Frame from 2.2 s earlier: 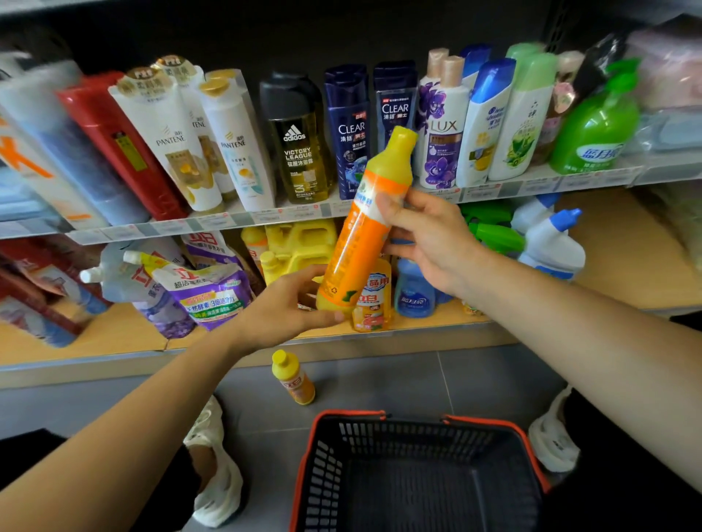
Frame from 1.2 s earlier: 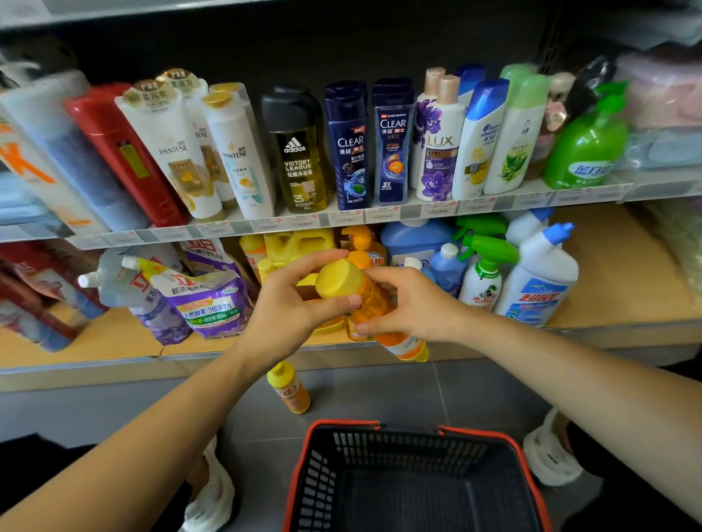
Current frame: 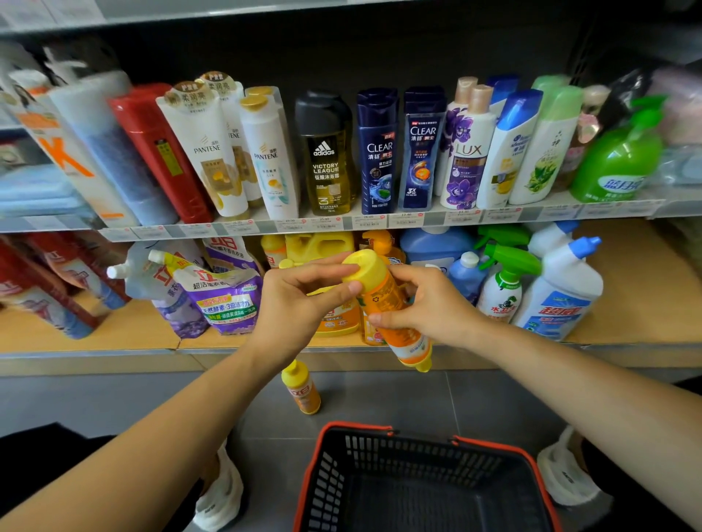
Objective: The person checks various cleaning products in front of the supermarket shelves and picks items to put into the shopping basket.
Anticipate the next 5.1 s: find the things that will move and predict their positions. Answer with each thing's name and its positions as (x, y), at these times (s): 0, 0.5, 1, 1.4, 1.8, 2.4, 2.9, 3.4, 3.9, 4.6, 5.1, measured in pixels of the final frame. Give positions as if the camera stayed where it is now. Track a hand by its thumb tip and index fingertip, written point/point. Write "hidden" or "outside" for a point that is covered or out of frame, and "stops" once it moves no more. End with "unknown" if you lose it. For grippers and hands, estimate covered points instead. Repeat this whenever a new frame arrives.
orange dish soap bottle with yellow cap: (387, 309) (369, 294) (297, 296) (214, 345) (255, 364) (277, 389) stops
orange dish soap bottle with yellow cap: (274, 250) (274, 250) (274, 250) (274, 250) (274, 250) (274, 250) (274, 250) (273, 264) (258, 295) (309, 303) (385, 322)
left hand: (354, 286)/(353, 267) (346, 334)/(344, 310) (262, 343)/(253, 326) (209, 331)/(194, 312) (260, 354)/(246, 340) (264, 349)/(264, 345) (274, 272)/(254, 251) (284, 272)/(266, 253) (269, 300)/(255, 277) (285, 263)/(283, 254) (323, 225)/(336, 203)
right hand: (367, 315)/(363, 274) (363, 286)/(370, 239) (319, 283)/(337, 242) (311, 298)/(308, 257) (323, 300)/(309, 259) (300, 283)/(308, 256) (304, 287)/(310, 259) (305, 287)/(312, 259) (307, 291)/(307, 259) (304, 338)/(308, 296) (388, 335)/(360, 315)

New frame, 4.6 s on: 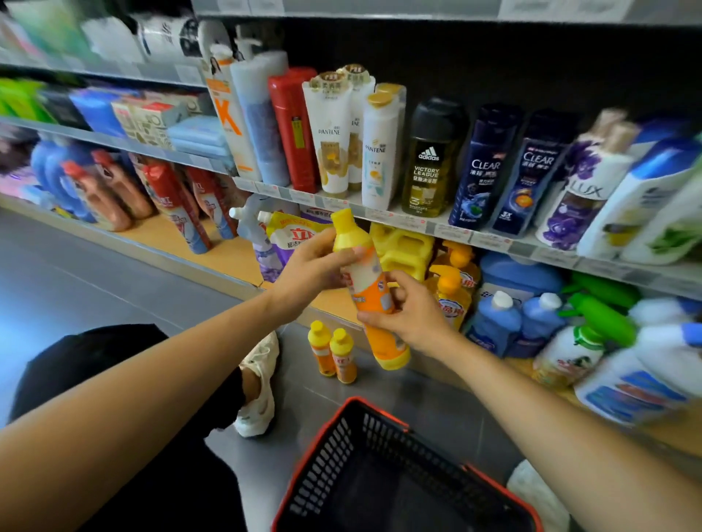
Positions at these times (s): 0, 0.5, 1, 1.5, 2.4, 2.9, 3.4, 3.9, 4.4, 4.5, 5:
orange dish soap bottle with yellow cap: (370, 290) (426, 330) (423, 307) (411, 341) (396, 339) (404, 356) (409, 327) (390, 312) (387, 334) (388, 332) (407, 332)
left hand: (360, 249)/(361, 241) (400, 229)/(419, 212) (399, 271)/(398, 254) (383, 290)/(391, 274) (370, 330)/(374, 309) (376, 312)/(386, 308) (383, 385)/(388, 364) (369, 309)/(365, 292) (378, 300)/(383, 308) (370, 296)/(383, 303) (375, 314)/(385, 287)
right hand: (356, 317)/(371, 283) (427, 343)/(409, 317) (418, 348)/(441, 305) (390, 338)/(394, 299) (379, 362)/(386, 312) (380, 360)/(379, 312) (412, 310)/(420, 289) (422, 319)/(429, 329) (381, 360)/(384, 314) (382, 359)/(385, 314) (387, 345)/(395, 308)

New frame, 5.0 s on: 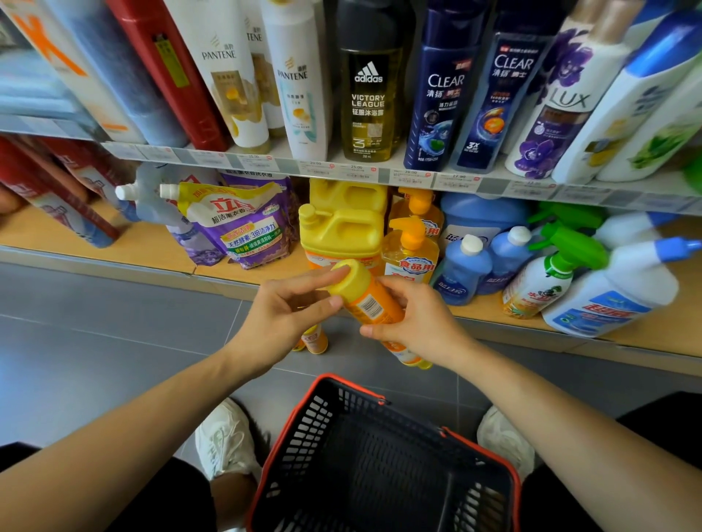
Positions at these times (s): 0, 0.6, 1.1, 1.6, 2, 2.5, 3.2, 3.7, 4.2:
orange dish soap bottle with yellow cap: (377, 312) (353, 329) (287, 337) (192, 329) (186, 324) (176, 335) (236, 247) (264, 233) (274, 218)
left hand: (336, 302)/(342, 263) (319, 310)/(320, 300) (311, 361)/(315, 333) (231, 275)/(230, 246) (246, 276)/(230, 228) (249, 274)/(238, 236) (281, 236)/(261, 210) (295, 259)/(277, 242) (299, 237)/(288, 235)
right hand: (358, 330)/(358, 285) (358, 317)/(359, 275) (353, 259)/(376, 212) (339, 275)/(333, 286) (327, 296)/(327, 328) (316, 303)/(314, 341) (339, 259)/(327, 203) (344, 247)/(330, 204) (345, 246)/(331, 204)

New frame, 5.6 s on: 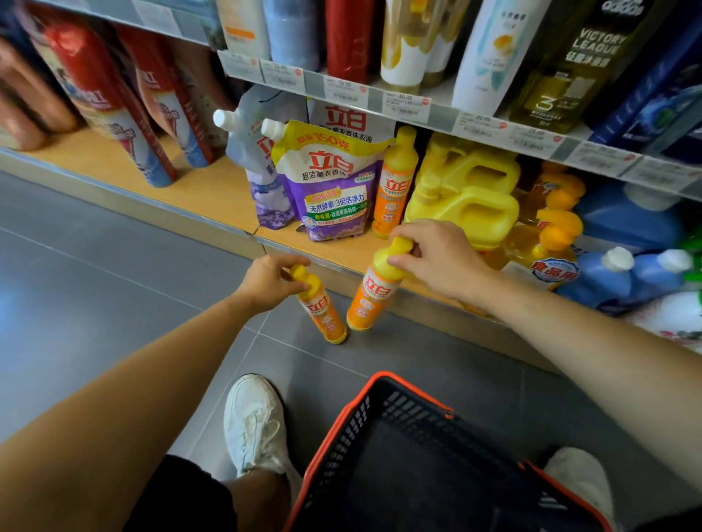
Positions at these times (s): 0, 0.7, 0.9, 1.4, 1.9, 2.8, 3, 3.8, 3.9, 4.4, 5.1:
orange dish soap bottle with yellow cap: (320, 306) (322, 308) (318, 294) (355, 232) (393, 219) (405, 206) (446, 195) stops
orange dish soap bottle with yellow cap: (377, 285) (386, 204) (389, 203) (397, 154) (397, 154) (397, 154) (397, 154) (397, 154) (397, 154) (397, 154) hidden
purple and yellow detergent refill pouch: (329, 182) (329, 182) (329, 182) (329, 182) (329, 182) (329, 182) (329, 182) (342, 183) (346, 184) (339, 282) (657, 443)
left hand: (306, 285)/(308, 264) (318, 285)/(317, 268) (326, 276)/(330, 256) (352, 201)/(355, 175) (382, 193)/(386, 161) (396, 233)/(387, 210) (370, 207)/(355, 181) (302, 148)/(287, 157) (302, 153)/(287, 163) (303, 162)/(294, 170) (571, 289)/(539, 276)
right hand: (388, 257)/(390, 237) (390, 171)/(396, 143) (395, 190)/(407, 134) (444, 237)/(447, 172) (447, 240)/(450, 174) (446, 241)/(451, 175) (447, 242)/(451, 176) (446, 242)/(452, 174) (447, 243)/(452, 174) (448, 244)/(450, 176) (566, 282)/(572, 308)

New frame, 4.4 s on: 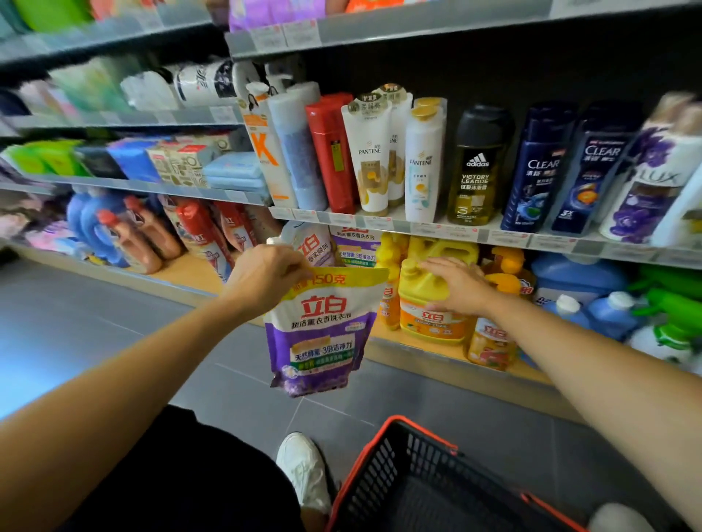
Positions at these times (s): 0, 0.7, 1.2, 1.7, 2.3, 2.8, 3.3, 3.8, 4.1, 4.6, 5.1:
purple and yellow detergent refill pouch: (321, 329) (456, 384) (526, 378) (520, 402) (525, 417) (517, 401) (535, 366) (527, 330) (504, 324) (475, 362) (526, 349)
left hand: (311, 268)/(307, 272) (439, 321)/(434, 317) (472, 336)/(468, 314) (475, 317)/(488, 299) (473, 330)/(480, 328) (469, 345)/(469, 322) (433, 379)/(422, 368) (414, 330)/(416, 338) (417, 292)/(419, 304) (471, 294)/(466, 300) (498, 321)/(524, 287)
right hand: (423, 306)/(419, 259) (458, 320)/(472, 336) (529, 324)/(563, 341) (494, 330)/(520, 345) (484, 348)/(505, 363) (484, 339)/(493, 351) (536, 296)/(524, 293) (585, 267)/(578, 259) (583, 278)/(578, 293) (470, 322)/(464, 318) (538, 275)/(522, 293)

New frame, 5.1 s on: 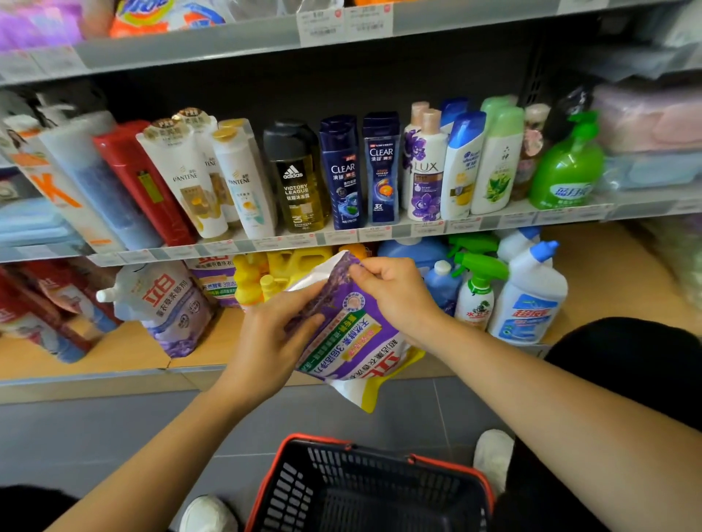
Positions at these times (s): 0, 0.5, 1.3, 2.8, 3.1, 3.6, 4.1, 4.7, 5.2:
purple and yellow detergent refill pouch: (349, 332) (361, 311) (257, 388) (267, 325) (220, 358) (151, 443) (202, 403) (206, 398) (206, 398)
left hand: (322, 314)/(334, 278) (300, 346)/(300, 332) (267, 330)/(269, 337) (186, 343)/(197, 344) (139, 343)/(153, 343) (163, 374)/(153, 391) (223, 341)/(213, 361) (225, 289)/(216, 280) (207, 288)/(200, 292)
right hand: (355, 264)/(349, 283) (383, 242)/(372, 258) (304, 326)/(302, 281) (308, 241)/(304, 258) (318, 296)/(312, 299) (251, 321)/(237, 283) (256, 319)/(233, 281) (257, 313)/(237, 281) (257, 312)/(235, 280)

